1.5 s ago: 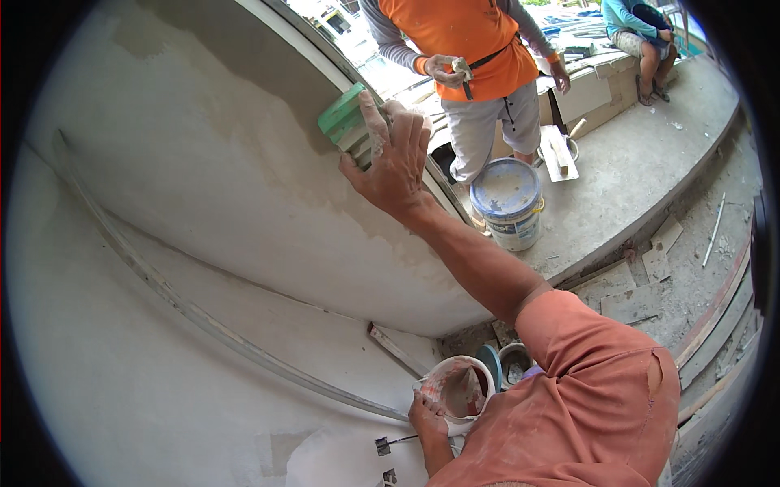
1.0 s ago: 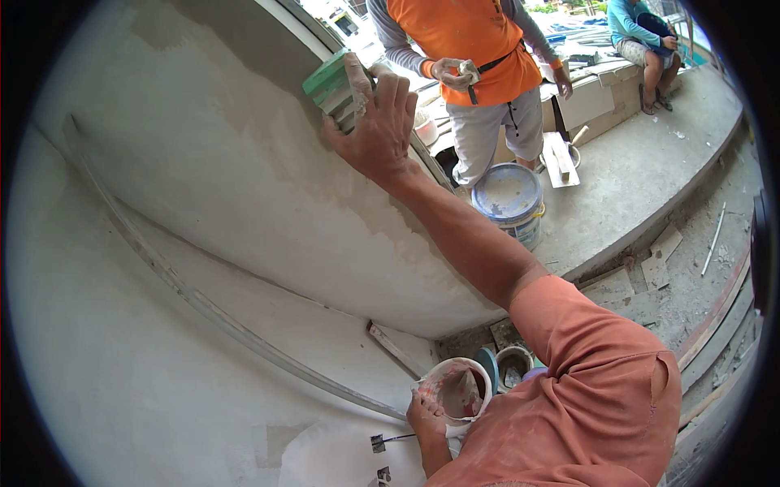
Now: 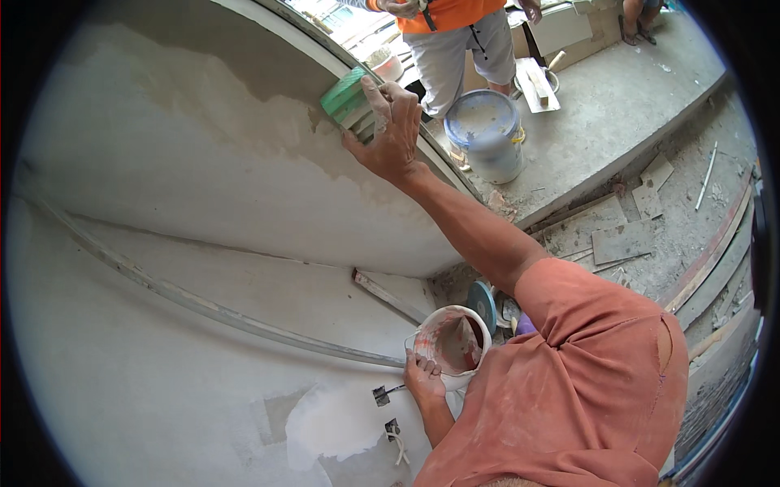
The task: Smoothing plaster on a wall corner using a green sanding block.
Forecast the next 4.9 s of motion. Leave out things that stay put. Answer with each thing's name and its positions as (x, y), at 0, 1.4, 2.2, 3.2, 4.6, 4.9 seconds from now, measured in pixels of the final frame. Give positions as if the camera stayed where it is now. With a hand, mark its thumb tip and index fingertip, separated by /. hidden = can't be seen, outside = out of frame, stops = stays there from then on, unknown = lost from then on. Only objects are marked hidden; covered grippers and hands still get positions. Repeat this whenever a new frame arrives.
green sanding block: (353, 103) (406, 157) (426, 220) (428, 213) (435, 210) (435, 213)
left hand: (405, 350)/(416, 360) (395, 355)/(406, 366) (390, 357)/(401, 368) (389, 357)/(399, 369) (392, 353)/(402, 364) (395, 352)/(404, 363)
right hand: (352, 141)/(367, 89) (402, 186)/(422, 153) (425, 232)/(433, 204) (423, 230)/(435, 203) (430, 227)/(442, 200) (432, 228)/(443, 204)

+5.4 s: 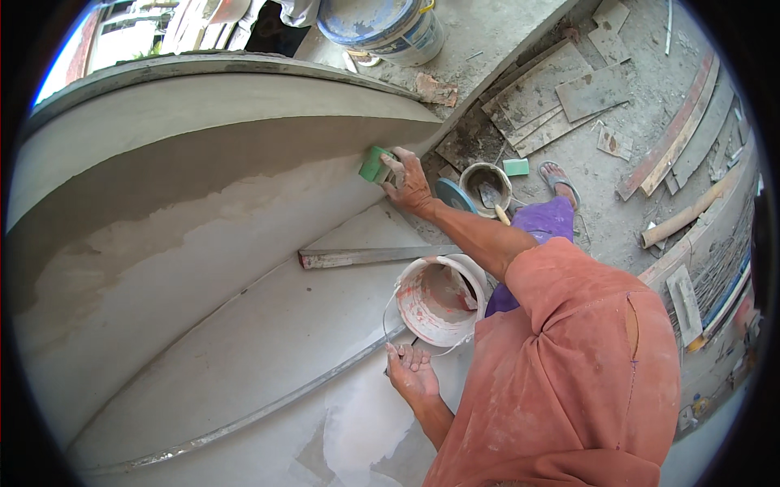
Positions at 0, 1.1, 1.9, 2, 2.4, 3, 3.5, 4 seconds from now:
green sanding block: (378, 166) (349, 124) (380, 168) (367, 142) (368, 161) (387, 152) (381, 156) (387, 147)
small white plaster-stained bucket: (441, 300) (439, 298) (444, 299) (446, 294) (463, 286) (448, 286) (458, 274) (464, 274)
left hand: (384, 346)/(399, 355) (390, 338)/(405, 349) (398, 335)/(411, 346) (403, 336)/(416, 347) (420, 326)/(431, 337) (418, 322)/(426, 335) (427, 315)/(435, 330) (433, 313)/(444, 330)
right hand: (378, 179)/(379, 148) (334, 156)/(370, 118) (363, 174)/(393, 147) (352, 161)/(391, 127) (355, 169)/(388, 143) (375, 170)/(406, 142) (380, 172)/(398, 139) (372, 165)/(402, 134)

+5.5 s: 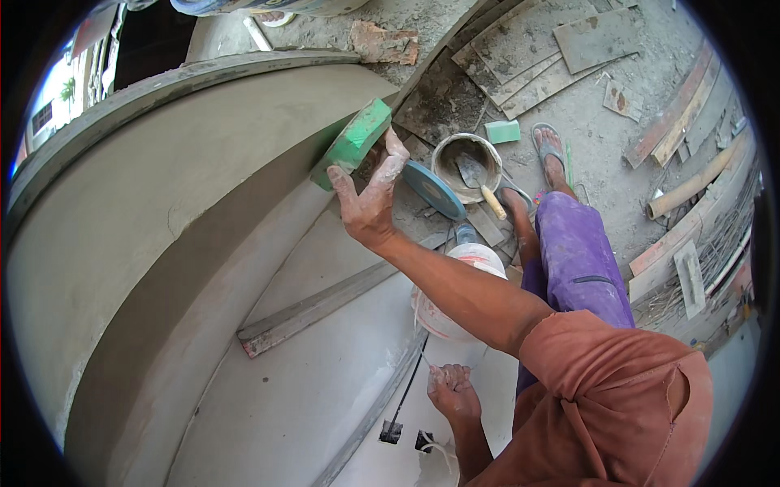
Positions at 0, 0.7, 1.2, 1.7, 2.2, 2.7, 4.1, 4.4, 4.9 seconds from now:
green sanding block: (353, 142) (379, 128) (392, 131) (392, 116) (508, 136) (519, 263) (556, 261) (549, 252) (350, 482)
small white plaster-stained bucket: (458, 296) (471, 283) (470, 286) (460, 284) (485, 284) (512, 341) (585, 384) (561, 373) (509, 361)
left hand: (430, 365)/(444, 384) (441, 356)/(449, 375) (439, 350)/(451, 368) (434, 351)/(445, 369) (452, 338)/(456, 355) (482, 339)/(492, 356) (480, 418)/(513, 414) (457, 393)/(496, 387) (406, 377)/(440, 378)
right hand: (334, 166)/(384, 123) (367, 132)/(395, 118) (389, 125)/(400, 124) (392, 111)/(399, 112) (494, 126)/(494, 133) (533, 286)/(516, 227) (582, 276)/(547, 257) (599, 260)/(548, 229) outside/(352, 394)

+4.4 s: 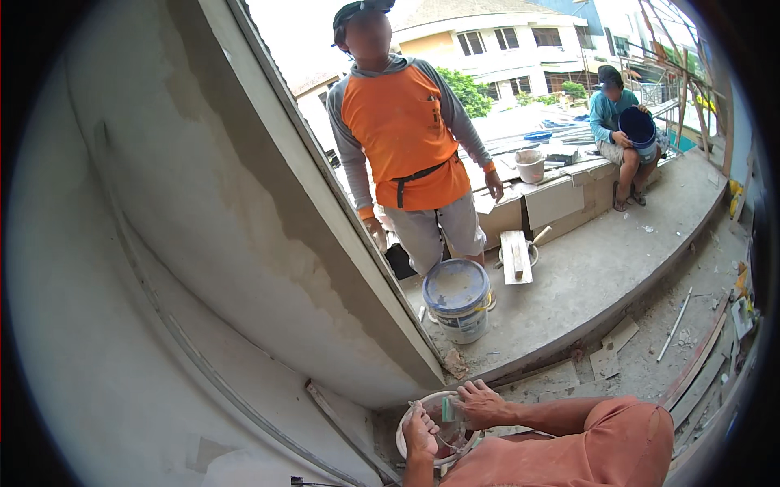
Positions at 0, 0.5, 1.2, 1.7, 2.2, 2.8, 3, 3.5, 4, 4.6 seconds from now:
green sanding block: (452, 409) (425, 357) (278, 148) (267, 204) (271, 203) (281, 174) (281, 217) (301, 220) (307, 252) (309, 260)
small white plaster-stained bucket: (440, 430) (422, 433) (397, 453) (393, 454) (392, 454) (394, 452) (392, 452) (391, 453) (393, 449) (392, 456)
left hand: (415, 401)/(421, 414) (391, 412)/(398, 422) (363, 435)/(371, 445) stops
right hand: (469, 425)/(455, 402) (440, 358)/(427, 358) (272, 185)/(285, 135) (271, 233)/(271, 189) (273, 233)/(276, 188) (279, 216)/(289, 170) (287, 245)/(290, 206) (303, 252)/(312, 212) (313, 279)/(312, 246) (314, 278)/(314, 244)

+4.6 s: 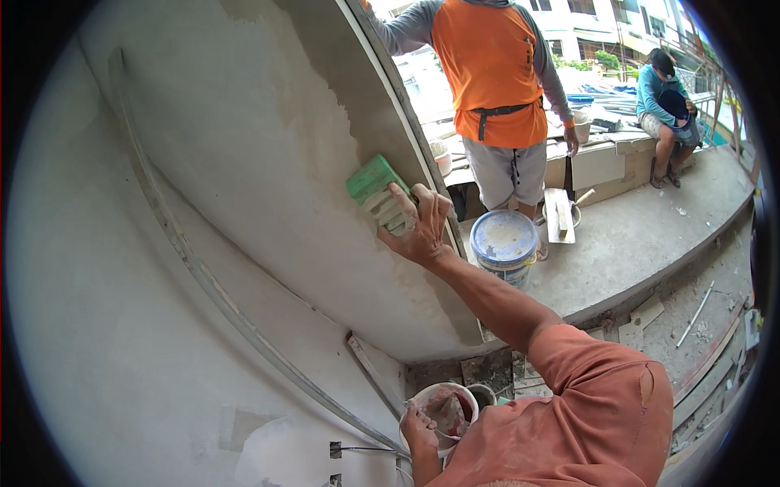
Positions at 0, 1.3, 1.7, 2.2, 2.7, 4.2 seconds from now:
green sanding block: (380, 194) (364, 121) (364, 120) (338, 95) (340, 80) (358, 100)
left hand: (409, 400)/(415, 411) (404, 396)/(410, 405) (406, 392)/(411, 401) (405, 396)/(412, 406) (395, 401)/(403, 410) (394, 398)/(401, 410)
right hand: (380, 216)/(392, 173) (359, 156)/(382, 97) (357, 160)/(379, 103) (339, 141)/(358, 82) (336, 132)/(363, 74) (347, 148)/(383, 91)

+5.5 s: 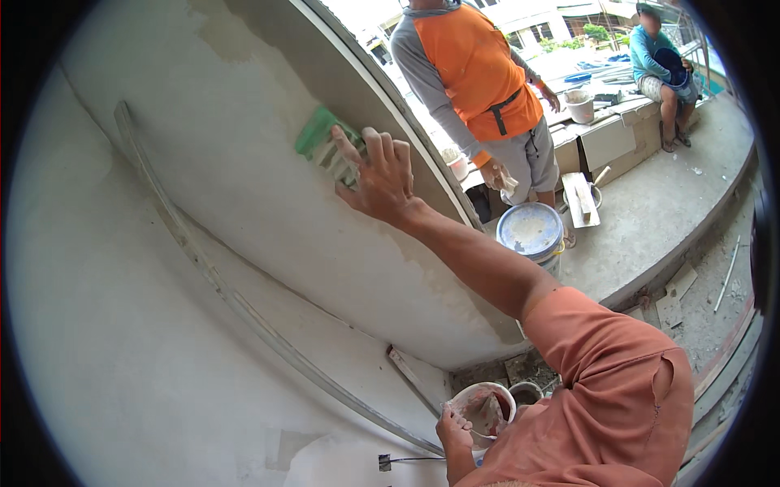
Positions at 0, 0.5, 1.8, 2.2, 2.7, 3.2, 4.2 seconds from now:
green sanding block: (329, 144) (333, 145) (409, 221) (412, 218) (399, 204) (397, 204) (420, 191)
right hand: (341, 176)/(338, 121) (344, 181)/(344, 130) (409, 247)/(423, 202) (407, 251)/(423, 209) (403, 240)/(415, 193) (401, 240)/(405, 192) (414, 229)/(434, 187)

